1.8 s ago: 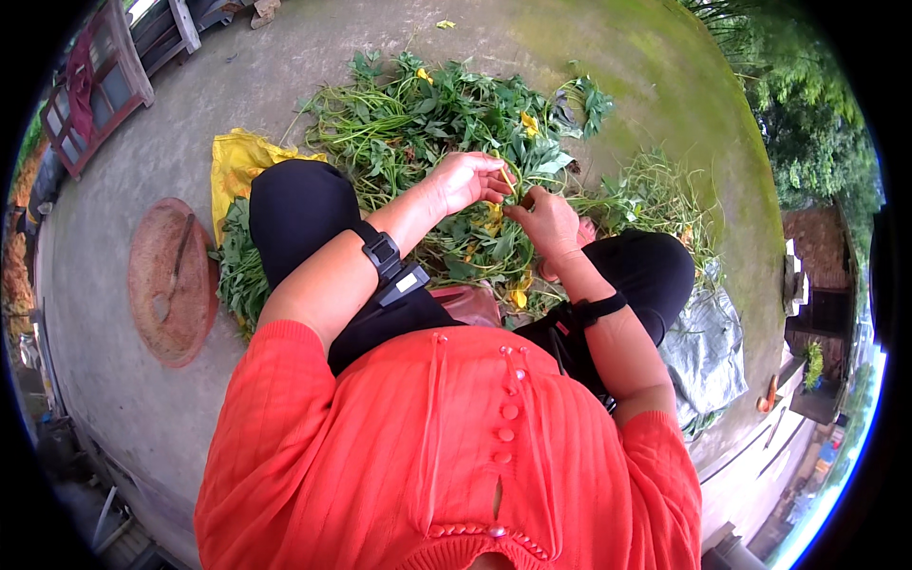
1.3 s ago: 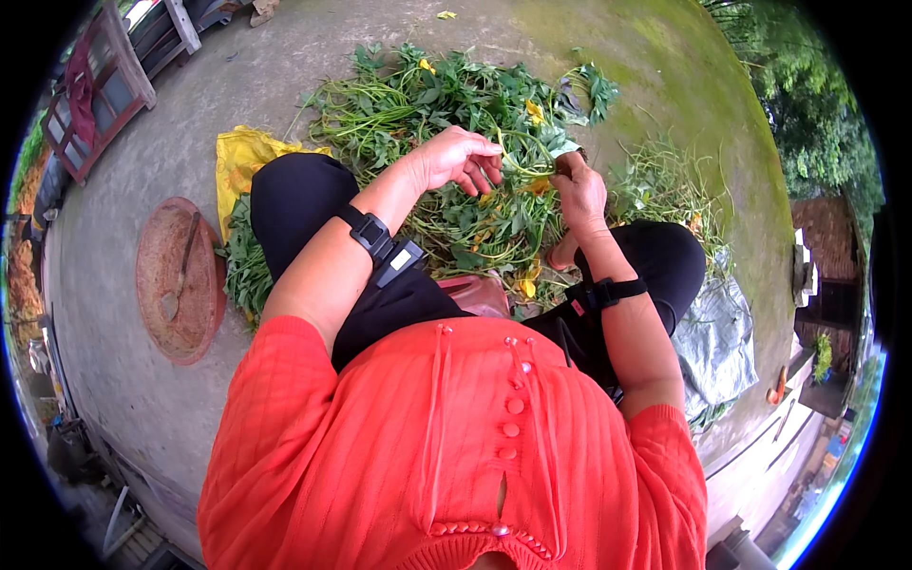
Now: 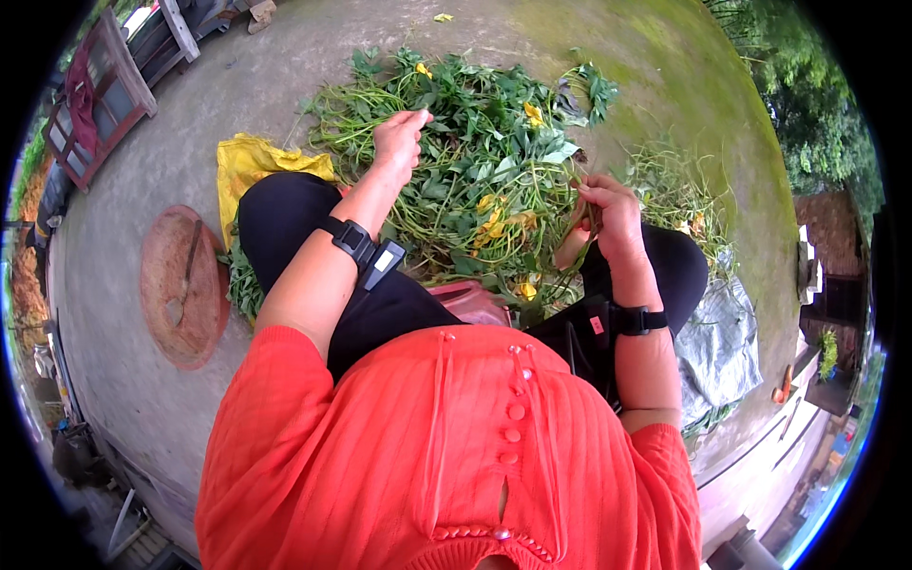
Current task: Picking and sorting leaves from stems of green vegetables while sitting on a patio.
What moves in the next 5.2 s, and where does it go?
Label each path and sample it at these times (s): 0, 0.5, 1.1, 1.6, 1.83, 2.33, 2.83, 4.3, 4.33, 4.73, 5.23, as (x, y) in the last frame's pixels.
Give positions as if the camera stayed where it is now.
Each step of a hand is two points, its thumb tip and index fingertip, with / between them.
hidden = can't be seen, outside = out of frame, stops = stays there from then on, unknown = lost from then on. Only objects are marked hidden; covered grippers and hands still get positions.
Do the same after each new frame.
long green vine: (574, 192) (530, 185) (555, 186) (529, 186) (517, 193) (526, 191) (533, 183) (522, 179) (522, 179) (539, 169) (514, 181)
bunch of leafy stalks: hidden hidden hidden (499, 205) (493, 194) (489, 205) (482, 203) (446, 148) (446, 148) (387, 107) (465, 176)
left hand: (430, 120)/(433, 124) (506, 163)/(520, 173) (458, 144)/(448, 158) (516, 178)/(519, 181) (509, 166)/(521, 172) (514, 167)/(522, 175) (519, 197)/(515, 199) (461, 145)/(462, 139) (459, 143)/(459, 139) (402, 94)/(399, 99) (488, 159)/(494, 162)
right hand: (586, 186)/(578, 186) (538, 189)/(530, 188) (563, 185)/(558, 184) (538, 188)/(538, 181) (523, 216)/(525, 203) (522, 193)/(527, 202) (536, 179)/(539, 186) (535, 196)/(548, 176) (537, 196)/(550, 175) (551, 185)/(565, 164) (525, 191)/(526, 200)

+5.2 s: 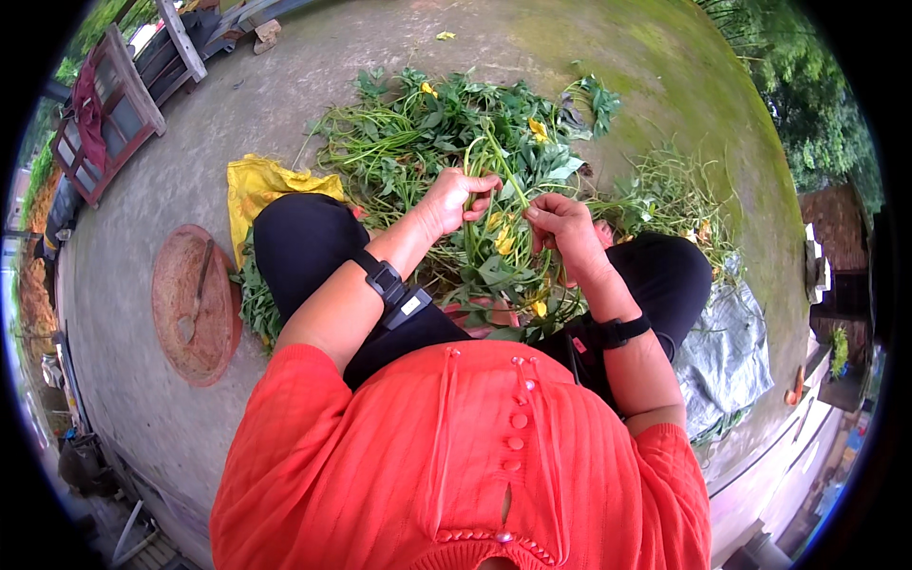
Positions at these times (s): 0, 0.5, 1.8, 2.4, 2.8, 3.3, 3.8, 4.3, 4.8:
long green vine: (522, 199) (523, 208) (524, 205) (539, 191) (531, 204) (595, 169) (696, 167) hidden hidden
bunch of leafy stalks: (473, 197) (502, 209) (453, 187) (469, 203) (495, 233) (470, 204) (400, 151) (460, 206) (500, 221)
left hand: (495, 180)/(501, 183) (522, 209)/(516, 210) (471, 171)/(472, 179) (489, 194)/(492, 202) (512, 238)/(506, 248) (491, 195)/(490, 211) (414, 128)/(422, 140) (475, 219)/(469, 216) (513, 229)/(506, 229)
right hand: (531, 210)/(533, 219) (527, 218)/(528, 205) (528, 213)/(532, 220) (537, 199)/(541, 206) (528, 216)/(523, 203) (614, 149)/(601, 151) (829, 193)/(827, 186) (626, 133)/(611, 133) (629, 130)/(623, 132)

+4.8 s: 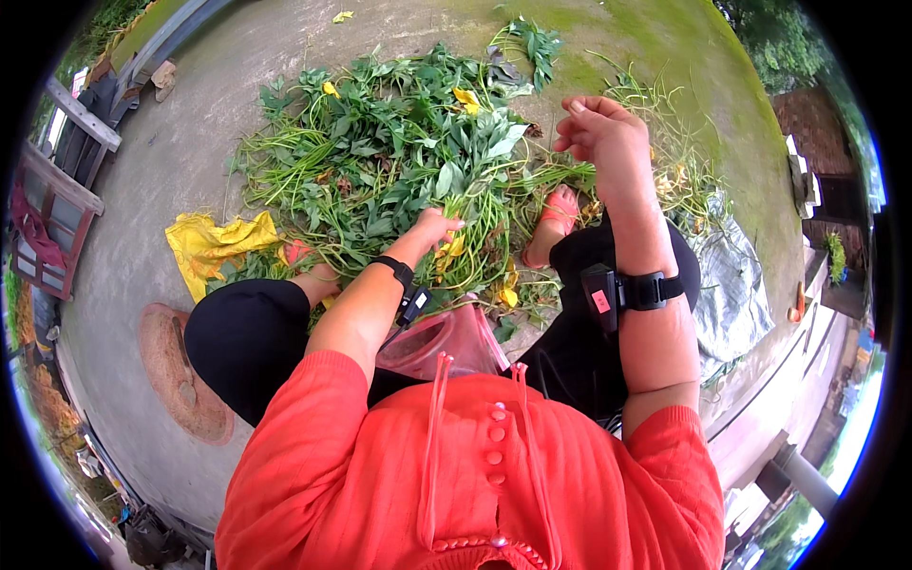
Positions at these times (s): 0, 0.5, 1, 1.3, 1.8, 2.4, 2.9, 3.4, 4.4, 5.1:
bunch of leafy stalks: (447, 217) (410, 144) (230, 108) (212, 96) (400, 185) (415, 192) (361, 189) (324, 195) (426, 211) (457, 267)
long green vine: hidden (519, 109) (479, 100) (574, 144) (491, 210) (469, 207) (483, 203) (534, 161) (473, 210) (486, 188)
left hand: (463, 223)/(456, 223) (436, 187)/(435, 171) (249, 130)/(249, 107) (237, 110)/(230, 95) (435, 195)/(430, 180) (445, 201)/(442, 192) (380, 178)/(371, 195) (342, 184)/(348, 186) (449, 217)/(450, 212) (477, 296)/(482, 282)
right hand: (576, 105)/(568, 106) (544, 132)/(535, 106) (524, 170)/(523, 182) (597, 165)/(559, 173) (497, 192)/(489, 207) (487, 207)/(480, 223) (511, 202)/(510, 216) (554, 179)/(547, 181) (484, 196)/(480, 215) (500, 170)/(483, 181)

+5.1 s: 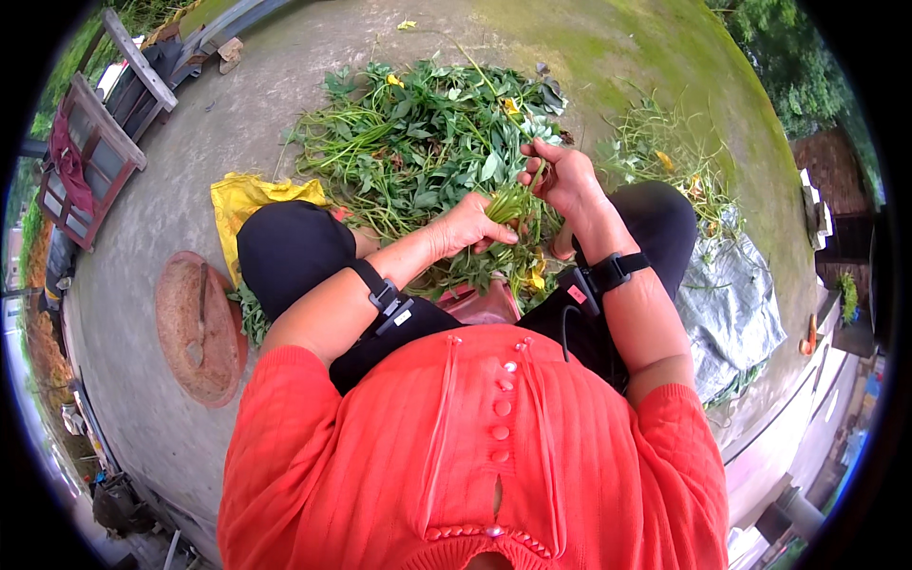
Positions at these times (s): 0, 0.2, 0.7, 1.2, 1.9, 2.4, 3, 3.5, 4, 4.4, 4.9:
bunch of leafy stalks: (499, 214) (464, 171) (431, 152) (443, 149) (418, 142) (461, 165) (464, 179) (408, 160) (453, 178) (420, 172) (440, 177)
long green vine: (527, 154) (515, 170) (485, 178) (509, 197) (516, 166) (511, 169) (500, 179) (492, 185) (500, 182) (519, 169) (477, 198)
left hand: (514, 240)/(520, 231) (487, 175)/(488, 180) (448, 136)/(466, 131) (459, 161)/(453, 154) (436, 146)/(432, 151) (482, 165)/(481, 172) (485, 182)/(478, 190) (422, 163)/(416, 168) (471, 169)/(471, 175) (438, 167)/(434, 173) (459, 169)/(463, 164)
right hand: (539, 140)/(525, 148) (532, 156)/(527, 152) (495, 201)/(502, 204) (504, 186)/(510, 200) (515, 163)/(517, 176) (512, 163)/(510, 175) (513, 186)/(507, 173) (505, 211)/(511, 221) (504, 193)/(511, 204) (521, 185)/(523, 190) (491, 220)/(495, 223)

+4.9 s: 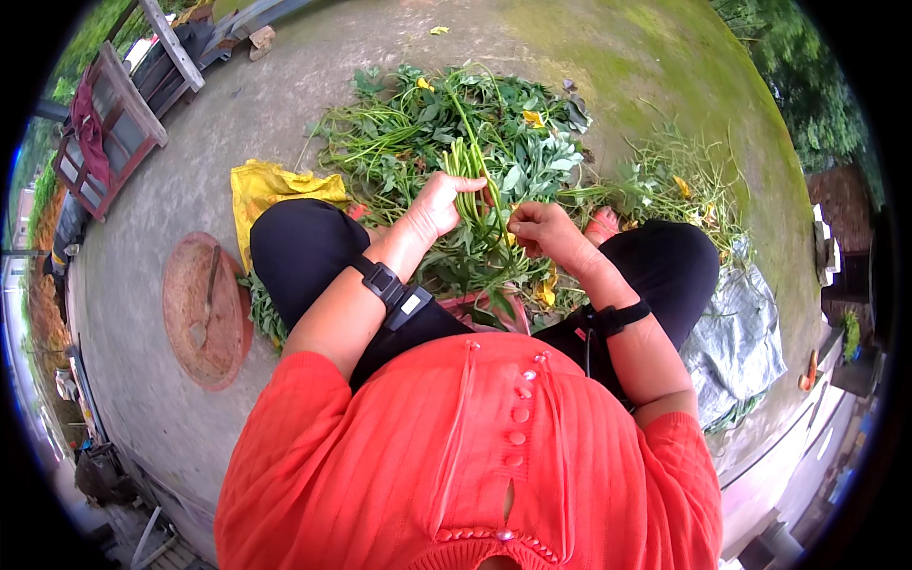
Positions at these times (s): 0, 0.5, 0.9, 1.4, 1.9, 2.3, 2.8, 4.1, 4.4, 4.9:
bunch of leafy stalks: (465, 182) (428, 170) (489, 200) (478, 194) (439, 184) (512, 223) (506, 217) (489, 192) (511, 209) (287, 107)
long green vine: (499, 207) (513, 204) (511, 202) (516, 199) (518, 202) (541, 175) (537, 182) (528, 199) (538, 182) (656, 89)
left hand: (484, 177)/(487, 173) (446, 161)/(443, 171) (508, 209)/(513, 202) (495, 211)/(492, 206) (460, 185)/(453, 191) (531, 249)/(529, 231) (515, 240)/(510, 232) (496, 194)/(493, 193) (518, 234)/(518, 222) (306, 101)/(298, 98)
right hand: (511, 229)/(514, 233) (515, 225)/(524, 229) (516, 227)/(522, 228) (526, 223)/(534, 218) (524, 239)/(529, 235) (532, 191)/(540, 198) (536, 199)/(530, 179) (535, 203)/(526, 199) (552, 186)/(549, 186) (755, 105)/(747, 91)

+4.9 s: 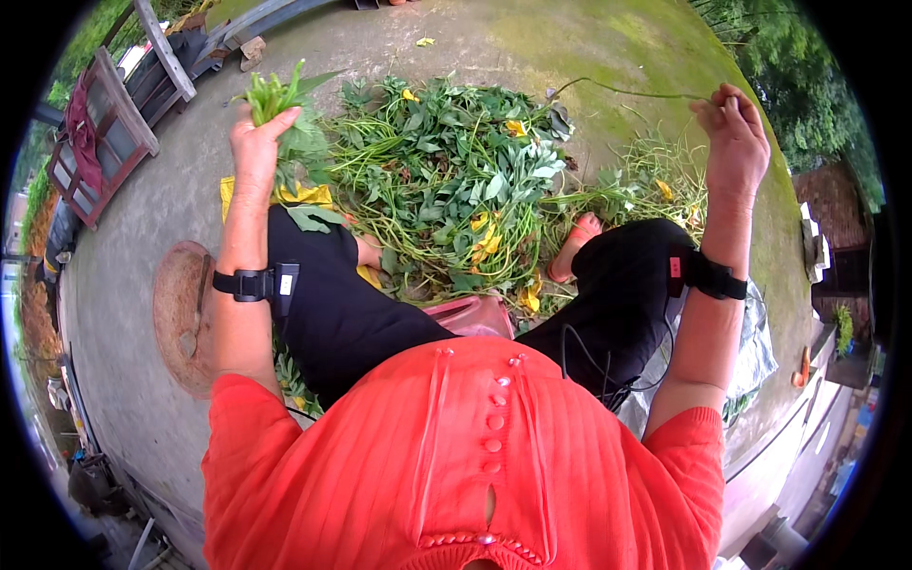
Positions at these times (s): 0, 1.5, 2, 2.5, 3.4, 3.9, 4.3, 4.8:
bunch of leafy stalks: (278, 114) (291, 274) hidden hidden hidden hidden hidden hidden
long green vine: (634, 93) (545, 115) outside (653, 77) (699, 128) (775, 196) hidden hidden
left hand: (296, 108)/(289, 106) (318, 287)/(295, 266) (309, 151)/(305, 131) (478, 168)/(468, 171) (425, 157)/(421, 165) (362, 97)/(367, 108) (445, 114)/(453, 128) (486, 192)/(492, 203)
right hand: (733, 103)/(725, 90) (641, 68)/(625, 53) unknown

